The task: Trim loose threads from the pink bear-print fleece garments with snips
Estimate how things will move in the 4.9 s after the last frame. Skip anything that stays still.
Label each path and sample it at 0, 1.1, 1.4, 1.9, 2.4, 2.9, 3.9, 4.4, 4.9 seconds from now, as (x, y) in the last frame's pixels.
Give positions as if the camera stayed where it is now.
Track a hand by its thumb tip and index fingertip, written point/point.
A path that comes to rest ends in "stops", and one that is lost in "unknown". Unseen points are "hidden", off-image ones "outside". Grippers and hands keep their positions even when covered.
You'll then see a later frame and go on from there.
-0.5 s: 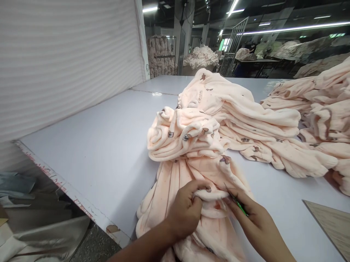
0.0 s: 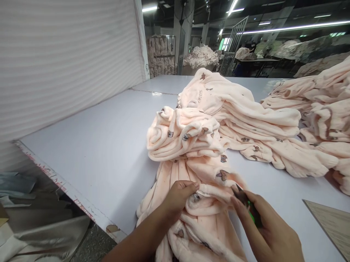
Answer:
green thread snips: (248, 205) (223, 215) (222, 214) (218, 217) (213, 220) (243, 196) (219, 207) (229, 207) (254, 200)
left hand: (201, 183)/(206, 194) (194, 172)/(206, 174) (193, 169)/(209, 168) (194, 175)/(204, 175) (195, 179)/(205, 185) (221, 208)/(210, 196) (200, 201)/(204, 197) (205, 207)/(206, 199) (187, 187)/(175, 171)
right hand: (233, 203)/(231, 191) (210, 212)/(208, 203) (210, 211)/(206, 206) unknown

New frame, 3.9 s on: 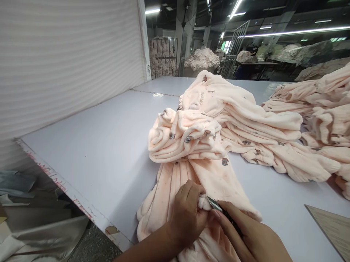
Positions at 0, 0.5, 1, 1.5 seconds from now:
green thread snips: (220, 210) (231, 211) (257, 205) (244, 198)
left hand: (201, 205)/(205, 200) (206, 210)/(207, 202) (189, 189)/(177, 173) (205, 184)/(211, 195)
right hand: (219, 214)/(213, 211) (221, 214)/(219, 206) (244, 203)/(234, 183) (237, 197)/(227, 188)

